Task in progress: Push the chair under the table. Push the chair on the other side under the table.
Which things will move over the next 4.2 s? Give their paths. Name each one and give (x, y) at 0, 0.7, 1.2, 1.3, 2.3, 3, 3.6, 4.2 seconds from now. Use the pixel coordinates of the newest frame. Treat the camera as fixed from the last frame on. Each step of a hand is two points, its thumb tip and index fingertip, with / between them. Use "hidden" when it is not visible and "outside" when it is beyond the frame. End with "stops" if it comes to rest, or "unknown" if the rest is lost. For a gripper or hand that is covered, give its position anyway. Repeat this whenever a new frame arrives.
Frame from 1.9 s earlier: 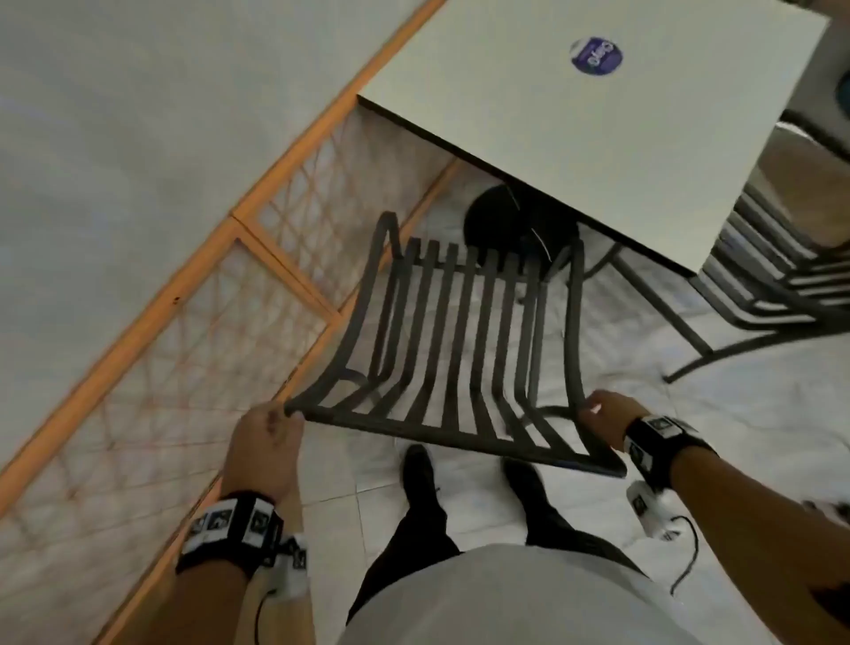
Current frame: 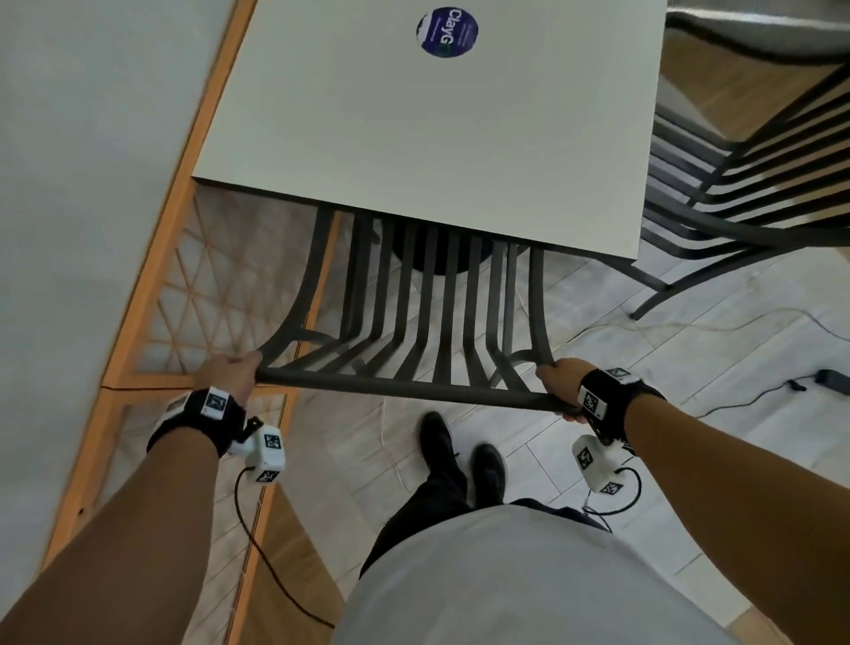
dark slatted metal armchair: (418, 326) (447, 343) stops
dark slatted metal armchair: (737, 197) (737, 197) (737, 197) (737, 197) (737, 197) (717, 174) (710, 197) (690, 189)
left hand: (260, 350)/(253, 374) (402, 381)/(398, 382) (670, 442)/(651, 438) (684, 437)/(662, 435) (845, 206)/(826, 220) outside/(849, 226) outside outside
right hand: (543, 371)/(551, 391) (665, 459)/(665, 457) (814, 517)/(805, 505) outside/(841, 513) outside outside outside outside

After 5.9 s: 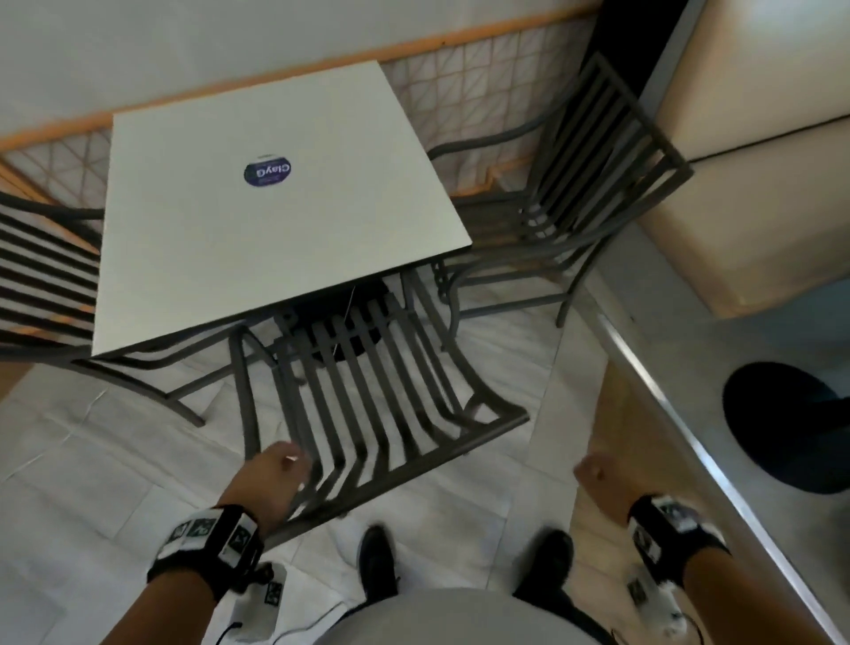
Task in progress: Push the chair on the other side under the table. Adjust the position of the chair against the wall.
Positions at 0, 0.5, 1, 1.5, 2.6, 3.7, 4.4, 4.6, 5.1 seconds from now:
dark slatted metal armchair: (551, 213) (551, 213) (551, 213) (551, 213) (557, 199) (499, 181) (496, 165) stops

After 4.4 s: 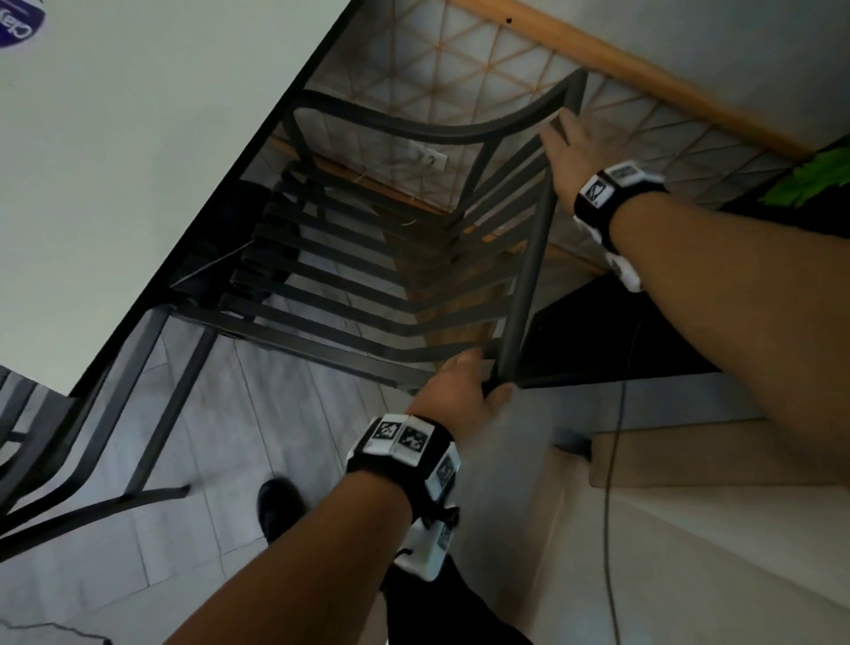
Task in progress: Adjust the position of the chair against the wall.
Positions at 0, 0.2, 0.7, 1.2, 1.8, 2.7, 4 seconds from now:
dark slatted metal armchair: (405, 266) (392, 265) (392, 265) (392, 265) (410, 255) (415, 246) (399, 214)
left hand: (515, 383)/(493, 354) (408, 417)/(401, 397) (207, 500)/(198, 488) (314, 395)/(303, 383) (534, 376)/(482, 346) (465, 385)/(454, 354) (488, 340)/(463, 326)
right hand: (556, 163)/(545, 126) (564, 224)/(566, 184) (513, 513)/(513, 511) (569, 316)/(572, 307) (542, 159)/(550, 169) (542, 189)/(558, 201) (523, 147)/(537, 168)

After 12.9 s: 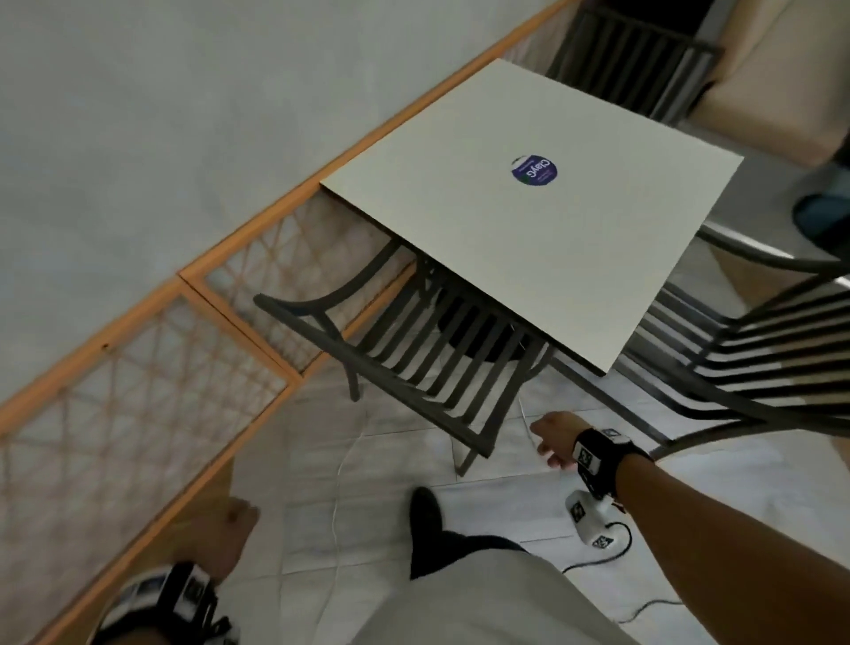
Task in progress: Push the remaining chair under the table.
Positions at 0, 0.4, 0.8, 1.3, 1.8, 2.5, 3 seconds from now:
dark slatted metal armchair: (414, 356) (414, 356) (400, 354) (376, 348) (365, 352) (369, 352) (366, 345)

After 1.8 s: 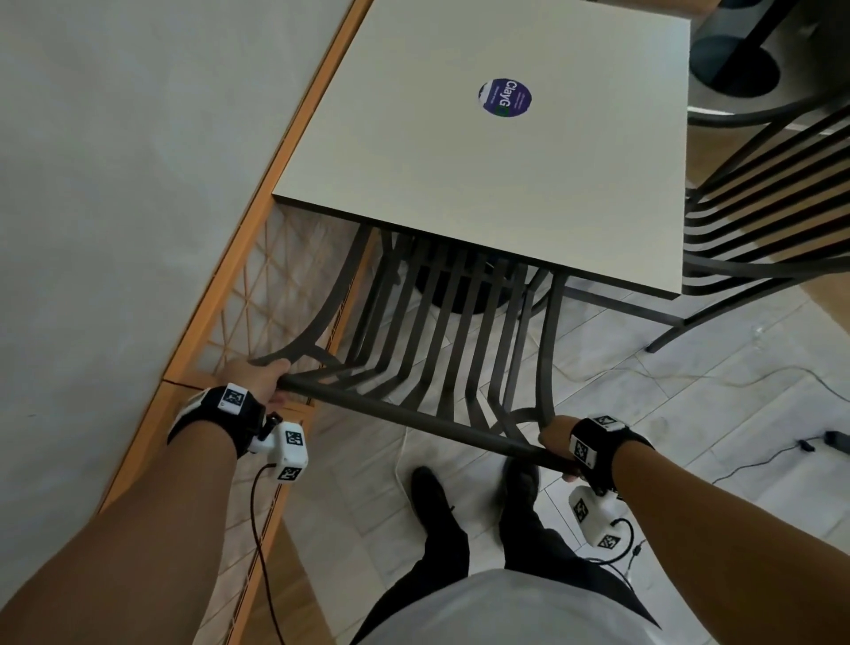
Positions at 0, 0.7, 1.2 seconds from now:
right hand: (561, 469)/(555, 452) (561, 461)/(558, 447) (545, 433)/(558, 441)

